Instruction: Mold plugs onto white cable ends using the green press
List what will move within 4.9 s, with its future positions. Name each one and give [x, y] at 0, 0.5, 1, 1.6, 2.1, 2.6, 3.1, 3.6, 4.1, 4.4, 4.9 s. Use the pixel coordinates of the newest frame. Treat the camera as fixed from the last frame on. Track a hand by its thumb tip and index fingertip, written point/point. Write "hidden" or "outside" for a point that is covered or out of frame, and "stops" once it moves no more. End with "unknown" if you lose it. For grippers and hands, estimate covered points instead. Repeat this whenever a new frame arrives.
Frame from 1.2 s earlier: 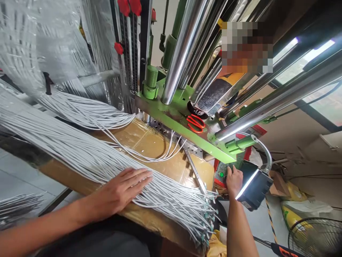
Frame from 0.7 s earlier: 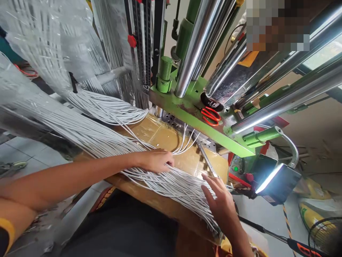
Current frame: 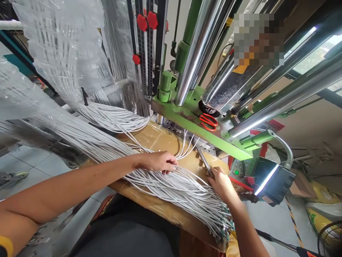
metal fixture bar: [205, 161] [212, 163] [212, 163] [212, 163] [208, 158] [195, 172] [196, 172] [196, 174] [196, 173] stops
small bunch of white cables: [160, 171] [160, 175] [123, 184] [121, 184] [124, 178] [122, 181] [126, 182] [144, 207] [144, 207] [143, 207] [146, 206]
right hand: [210, 177]/[207, 169] [193, 182]/[188, 167] [194, 200]/[192, 203] [189, 191]/[185, 173] [218, 173]/[214, 167] [192, 191]/[192, 180] [193, 192]/[195, 175] [189, 192]/[191, 180] stops

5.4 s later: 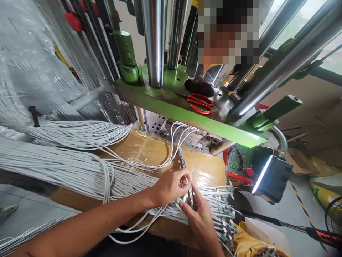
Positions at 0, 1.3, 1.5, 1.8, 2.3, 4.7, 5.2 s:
metal fixture bar: [185, 173] [187, 179] [187, 178] [186, 179] [188, 178] [194, 188] [194, 188]
metal fixture bar: hidden hidden hidden hidden hidden [188, 131] [205, 157]
small bunch of white cables: [128, 233] [129, 231] [129, 231] [128, 231] [129, 225] [161, 190] [161, 190]
small bunch of white cables: [156, 166] [156, 166] [156, 166] [156, 166] [156, 166] [160, 152] [173, 161]
left hand: [186, 184]/[188, 181] [173, 173]/[175, 160] [168, 167]/[170, 165] [175, 165]/[173, 161] [177, 167]/[181, 170] [167, 125]/[172, 131] [191, 148]/[191, 158]
right hand: [182, 201]/[186, 183] [181, 199]/[185, 183] [181, 199]/[184, 184] [182, 199]/[185, 183] [182, 199]/[185, 182] [191, 135]/[194, 140] [216, 170]/[210, 178]

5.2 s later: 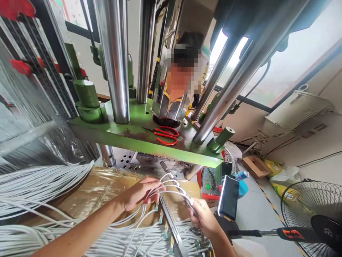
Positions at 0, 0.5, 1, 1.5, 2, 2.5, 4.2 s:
metal fixture bar: [172, 227] [172, 227] [172, 227] [172, 227] [172, 221] [172, 216] hidden
small bunch of white cables: [133, 239] [133, 239] [133, 239] [133, 239] [133, 239] outside [129, 211]
small bunch of white cables: [144, 200] [146, 199] [145, 204] [161, 234] [92, 171] [45, 184] hidden
left hand: [163, 181]/[164, 191] [164, 182]/[166, 192] [163, 184]/[163, 192] [162, 224]/[159, 245] [46, 129]/[46, 128] [36, 206]/[41, 192] [148, 154]/[147, 152]

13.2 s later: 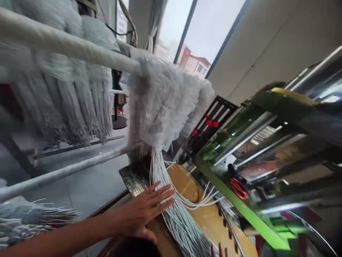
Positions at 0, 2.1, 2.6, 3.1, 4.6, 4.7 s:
long plastic-wrapped white cable bundle: [155, 132] [160, 119] [156, 113] [152, 159] stops
left hand: [156, 238]/[173, 201] [124, 98]/[119, 96] unknown
right hand: [195, 237]/[204, 216] [154, 144]/[158, 143] [151, 146]/[161, 139] outside/[232, 246] outside outside

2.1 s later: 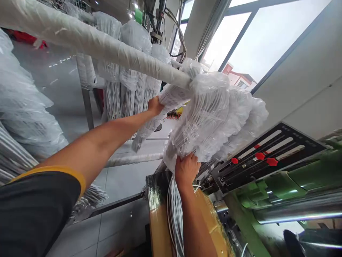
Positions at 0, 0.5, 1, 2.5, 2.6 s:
long plastic-wrapped white cable bundle: [192, 132] [191, 126] [175, 173] stops
right hand: [182, 158]/[186, 157] [179, 160]/[190, 154] outside outside outside

